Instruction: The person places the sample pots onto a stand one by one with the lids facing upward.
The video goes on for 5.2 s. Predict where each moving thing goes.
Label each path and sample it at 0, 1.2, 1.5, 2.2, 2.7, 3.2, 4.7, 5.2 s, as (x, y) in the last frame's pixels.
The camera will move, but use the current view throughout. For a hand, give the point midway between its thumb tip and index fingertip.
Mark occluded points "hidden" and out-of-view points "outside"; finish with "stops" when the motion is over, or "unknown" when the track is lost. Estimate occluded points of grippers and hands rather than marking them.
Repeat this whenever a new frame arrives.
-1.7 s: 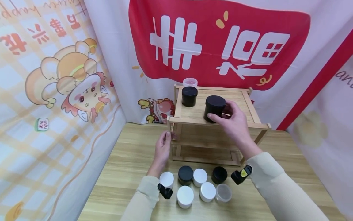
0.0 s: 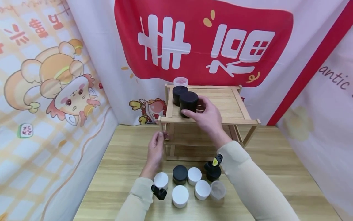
large black sample pot: (189, 104) (181, 104) stops
right hand: (187, 104) (180, 105) (179, 105) (205, 112) (231, 169) (221, 189) (214, 189) (214, 188)

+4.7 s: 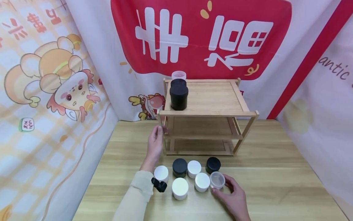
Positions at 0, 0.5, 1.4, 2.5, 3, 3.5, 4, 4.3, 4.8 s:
translucent sample pot: (217, 181) (217, 181) (216, 182) (217, 182) (232, 168) (226, 149) (219, 114) (213, 104) (205, 95)
right hand: (214, 182) (213, 181) (213, 182) (214, 182) (228, 169) (224, 146) (218, 111) (212, 101) (205, 92)

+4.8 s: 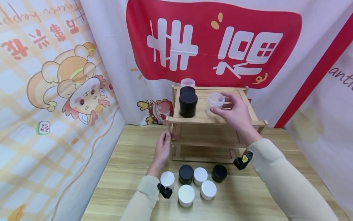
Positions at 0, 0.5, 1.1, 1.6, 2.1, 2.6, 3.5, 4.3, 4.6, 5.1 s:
translucent sample pot: (216, 104) (210, 99) (206, 95) (203, 92) (203, 90) stops
right hand: (214, 100) (208, 96) (205, 93) (203, 89) (203, 88) (203, 88) (204, 90) (215, 92) (222, 98) (236, 128)

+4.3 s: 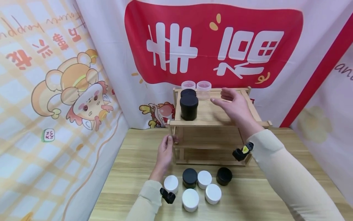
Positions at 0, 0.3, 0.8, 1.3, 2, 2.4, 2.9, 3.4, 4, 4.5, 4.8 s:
right hand: (215, 93) (222, 99) (237, 130) (239, 155) (234, 168) (233, 170) (228, 175) (224, 175) stops

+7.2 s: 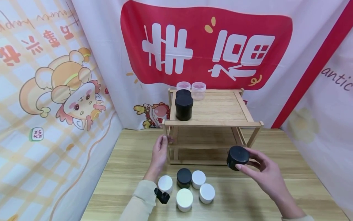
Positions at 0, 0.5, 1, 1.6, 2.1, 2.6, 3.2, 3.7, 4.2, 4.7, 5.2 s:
small black sample pot: (238, 158) (236, 146) (229, 129) (216, 114) (209, 109) (204, 104) (201, 102) (200, 100) stops
right hand: (237, 156) (235, 143) (228, 126) (216, 111) (208, 105) (202, 101) (200, 100) (199, 98) (199, 98) (199, 99) (201, 96)

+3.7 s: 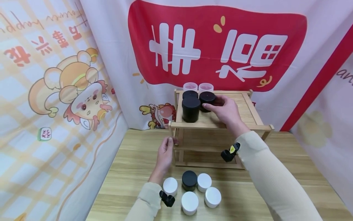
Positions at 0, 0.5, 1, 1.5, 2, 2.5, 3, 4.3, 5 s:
right hand: (206, 100) (206, 100) (206, 100) (208, 98) (229, 101) (246, 136) (245, 166) (212, 193) (209, 195)

